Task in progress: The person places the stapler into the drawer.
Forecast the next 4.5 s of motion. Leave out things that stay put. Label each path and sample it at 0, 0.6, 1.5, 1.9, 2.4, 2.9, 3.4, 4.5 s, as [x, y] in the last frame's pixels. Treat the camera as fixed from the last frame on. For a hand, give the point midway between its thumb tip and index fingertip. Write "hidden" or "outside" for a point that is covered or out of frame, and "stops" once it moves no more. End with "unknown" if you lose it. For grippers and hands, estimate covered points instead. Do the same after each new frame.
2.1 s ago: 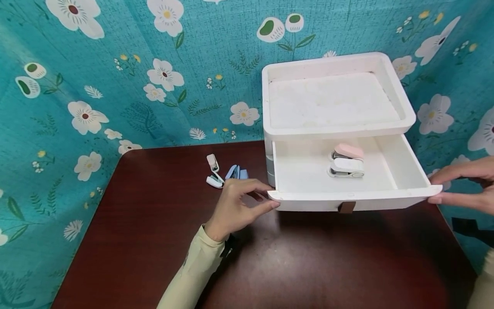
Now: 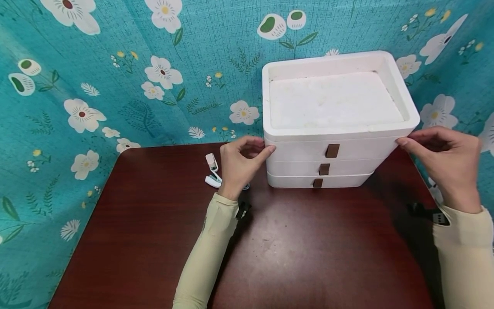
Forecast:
left hand: [273, 144] [260, 152] [269, 163] [275, 168] [281, 171] [294, 175] [306, 178] [327, 178]
right hand: [411, 134] [428, 127] [415, 113] stops

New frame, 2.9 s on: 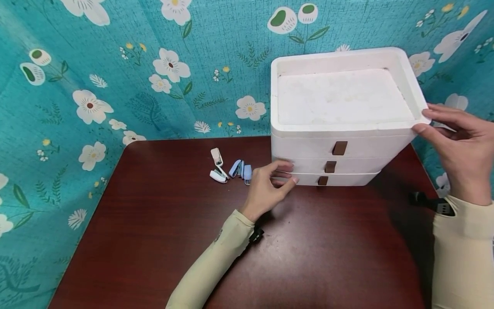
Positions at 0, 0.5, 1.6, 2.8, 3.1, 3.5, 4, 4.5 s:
white drawer with brown tab: [332, 167] [332, 167] [333, 167] [336, 170] [336, 171] [338, 173] [339, 176] [340, 178]
left hand: [300, 172] [313, 176] [334, 176] [335, 176] [335, 180] [336, 189] [337, 195] [339, 202]

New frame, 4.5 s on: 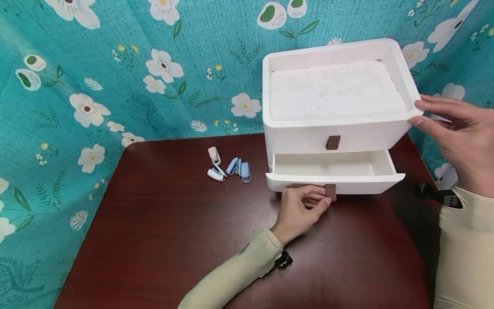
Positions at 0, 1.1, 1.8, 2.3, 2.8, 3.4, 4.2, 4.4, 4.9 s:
white drawer with brown tab: [334, 173] [336, 181] [338, 186] stops
left hand: [333, 197] [336, 217] [340, 228] [339, 233] [338, 230] [335, 233] [291, 196] [276, 184] [255, 165]

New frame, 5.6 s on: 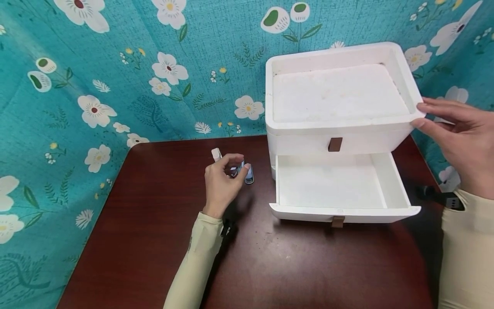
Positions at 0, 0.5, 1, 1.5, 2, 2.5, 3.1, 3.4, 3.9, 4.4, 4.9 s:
left hand: [250, 162] [252, 162] [254, 166] [255, 168] [254, 167] [254, 169] [254, 172] [254, 172] [253, 170] [245, 164] [245, 163]

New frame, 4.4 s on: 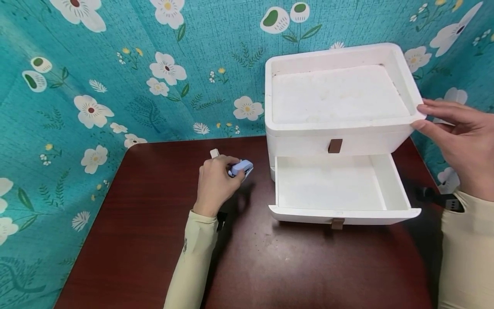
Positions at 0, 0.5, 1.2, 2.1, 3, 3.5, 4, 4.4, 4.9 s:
lavender-blue mini stapler: [242, 168] [244, 169] [266, 161] [332, 158] [360, 166] [366, 177] [366, 183] [360, 183] [358, 183]
left hand: [244, 165] [244, 164] [264, 155] [330, 149] [359, 162] [363, 176] [366, 178] [361, 178] [359, 177]

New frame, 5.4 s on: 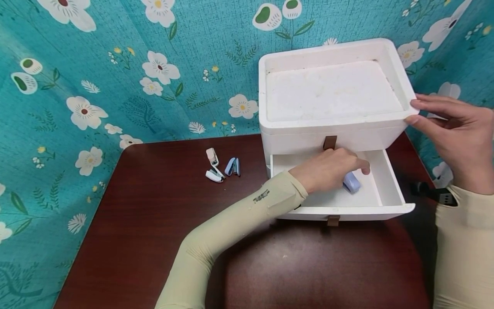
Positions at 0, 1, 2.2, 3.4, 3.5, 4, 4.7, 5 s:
left hand: [357, 173] [382, 170] [314, 149] [258, 151] [255, 151] [241, 147] [231, 149] [228, 150]

